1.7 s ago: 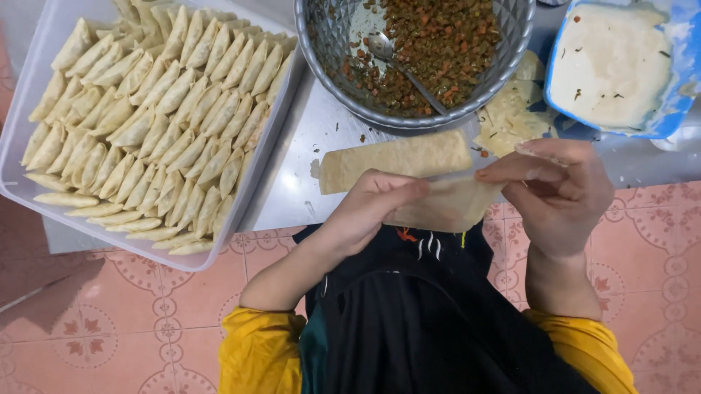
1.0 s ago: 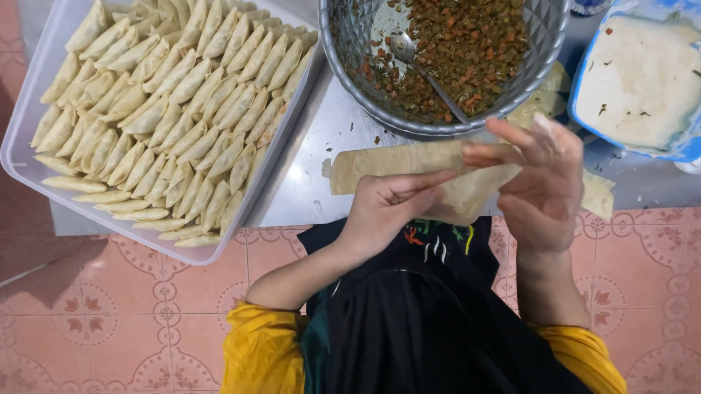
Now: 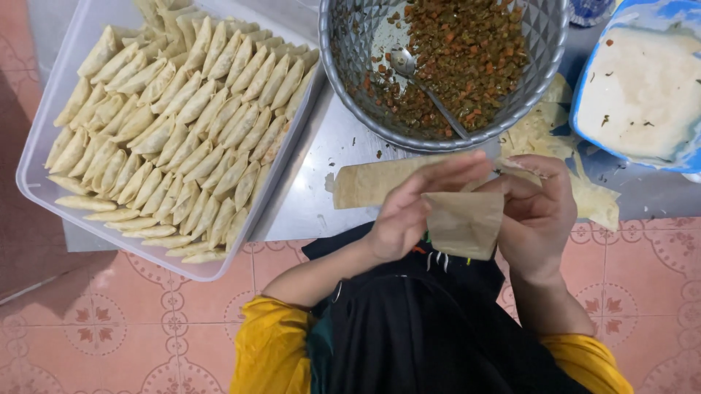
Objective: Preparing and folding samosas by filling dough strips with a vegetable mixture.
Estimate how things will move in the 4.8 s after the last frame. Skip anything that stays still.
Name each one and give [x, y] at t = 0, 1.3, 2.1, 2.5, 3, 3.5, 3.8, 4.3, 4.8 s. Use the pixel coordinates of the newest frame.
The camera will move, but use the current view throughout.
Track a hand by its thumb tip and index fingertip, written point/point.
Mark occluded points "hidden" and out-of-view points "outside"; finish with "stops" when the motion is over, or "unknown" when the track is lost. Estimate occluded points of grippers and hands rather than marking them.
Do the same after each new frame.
dough strip samosa wrapper: [464, 222] [452, 188] [453, 177] [452, 175] [444, 174] [354, 172] [365, 165] [376, 156] [421, 131]
metal spoon: [428, 94] [428, 94] [428, 94] [428, 94] [428, 94] [426, 70] [431, 88] [450, 118] [463, 119]
left hand: [437, 206]/[456, 146] [422, 195]/[441, 191] [426, 193]/[445, 164] [423, 192]/[443, 171] [427, 185]/[437, 159] [332, 186]/[331, 157] [341, 175]/[342, 147] [355, 164]/[356, 139] [392, 135]/[394, 105]
right hand: [478, 207]/[516, 165] [471, 168]/[499, 125] [473, 201]/[497, 170] [478, 181]/[521, 156] [473, 190]/[491, 157] [445, 79]/[443, 51] [465, 81]/[448, 78] [469, 115]/[477, 100] [506, 143]/[512, 147]

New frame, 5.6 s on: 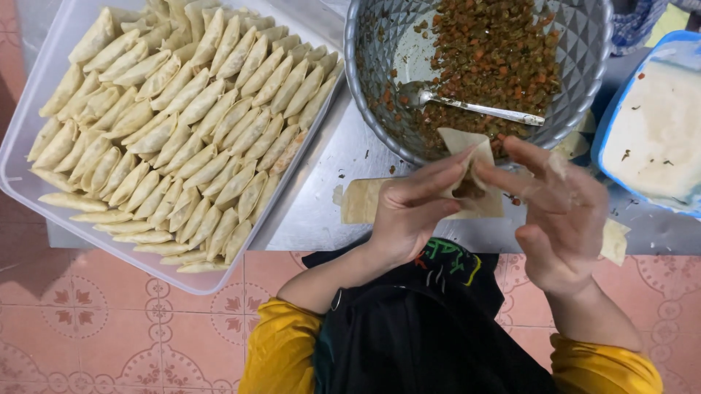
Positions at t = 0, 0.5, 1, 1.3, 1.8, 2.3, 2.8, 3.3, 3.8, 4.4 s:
dough strip samosa wrapper: [469, 170] [473, 174] [456, 215] [473, 220] [472, 190] [468, 194] [483, 204] [480, 217] [480, 194] [463, 197]
left hand: [452, 206]/[456, 170] [460, 198]/[467, 142] [442, 185]/[470, 145] [474, 214]/[465, 129] [457, 182]/[484, 199] [456, 208]/[468, 201] [460, 218]/[484, 179] [467, 210]/[491, 206] [475, 209]/[468, 162] [468, 210]/[470, 159]
right hand: [531, 225]/[566, 152] [493, 232]/[524, 207] [463, 240]/[449, 209] [474, 221]/[562, 161] [551, 202]/[541, 172] [680, 187]/[656, 168] [474, 242]/[536, 199] [514, 223]/[612, 192] [513, 216]/[582, 169] [494, 204]/[526, 202]

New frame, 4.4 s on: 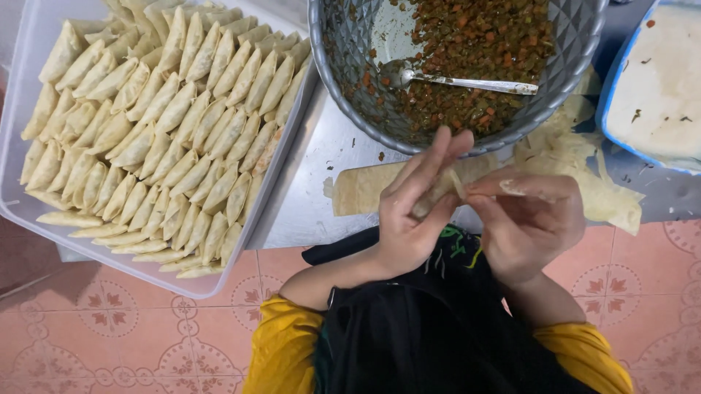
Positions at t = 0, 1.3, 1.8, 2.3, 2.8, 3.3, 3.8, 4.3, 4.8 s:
dough strip samosa wrapper: [370, 188] [370, 188] [370, 188] [370, 188] [394, 184] [403, 181] [397, 180] [400, 177] [401, 176]
right hand: [479, 191]/[512, 187] [456, 200]/[490, 170] [453, 193]/[478, 165] [393, 218]/[401, 175] [384, 214]/[405, 154] [396, 195]/[413, 158] [391, 197]/[409, 159] [389, 202]/[411, 162] [401, 193]/[418, 164]

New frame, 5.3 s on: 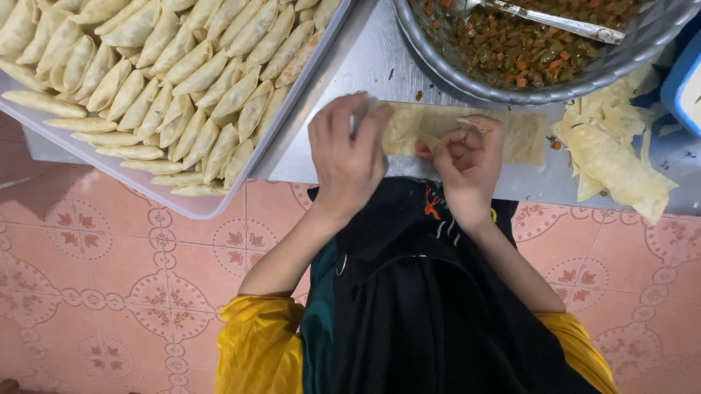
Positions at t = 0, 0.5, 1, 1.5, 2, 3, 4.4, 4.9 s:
dough strip samosa wrapper: [449, 127] [452, 129] [581, 156] [548, 201] [546, 176] [520, 181] [497, 157] [493, 151]
left hand: [374, 137]/[383, 109] [411, 162]/[412, 152] [403, 147]/[399, 142] [509, 243]/[534, 189] [487, 176]/[525, 143] [485, 159]/[498, 82] [463, 176]/[491, 139] [454, 168]/[476, 124]
right hand: [437, 148]/[464, 119] [422, 155]/[453, 118] [653, 177]/[693, 162] [548, 207]/[596, 154] [609, 139]/[691, 100] [520, 171]/[576, 128] [547, 147]/[602, 107] [564, 109]/[619, 57]

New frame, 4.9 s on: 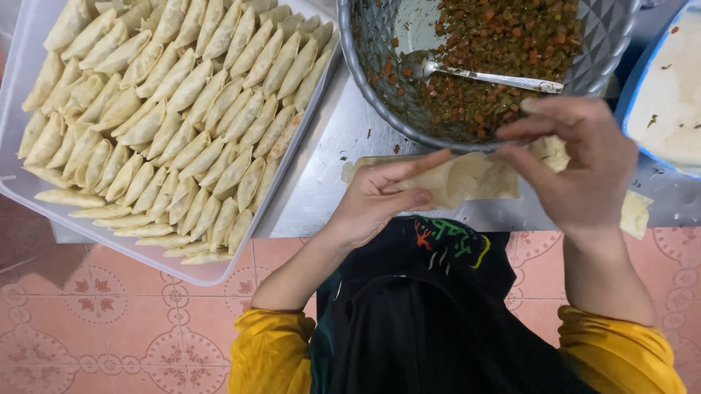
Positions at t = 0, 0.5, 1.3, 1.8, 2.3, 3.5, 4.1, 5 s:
dough strip samosa wrapper: [451, 181] [339, 155] [351, 145] [359, 146] [388, 153] [477, 159] [481, 171] [487, 157]
metal spoon: [484, 77] [438, 87] [454, 59] [475, 84] [478, 106] [446, 85] stops
left hand: [423, 197]/[438, 157] [327, 185]/[312, 139] [336, 171]/[327, 133] [346, 170]/[338, 132] [372, 168]/[369, 130] [446, 177]/[450, 135] [462, 188]/[481, 132] [456, 171]/[464, 147]
right hand: [502, 141]/[532, 99] [479, 80]/[466, 65] [476, 61]/[466, 36] [506, 79]/[501, 67] [518, 105]/[528, 88] [517, 204]/[572, 138] [519, 226]/[558, 170] [478, 203]/[540, 156]

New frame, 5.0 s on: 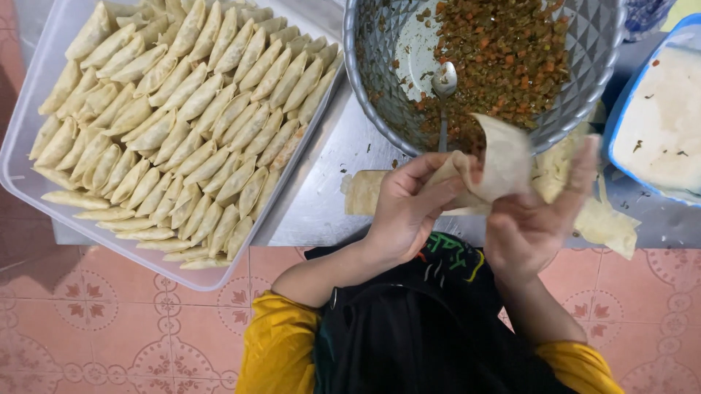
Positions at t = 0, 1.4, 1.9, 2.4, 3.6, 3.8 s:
dough strip samosa wrapper: [484, 170] [458, 178] [506, 204] [520, 223] [488, 206] [480, 204]
left hand: [454, 183]/[462, 160] [445, 187]/[451, 197] [473, 217]/[489, 216] [503, 233]/[537, 207] [481, 223]/[487, 189] [481, 211]/[491, 182]
right hand: [476, 213]/[534, 169] [692, 133]/[668, 101] [577, 188]/[544, 182] [538, 223]/[544, 147] [532, 180]/[538, 156] [526, 205]/[552, 168]

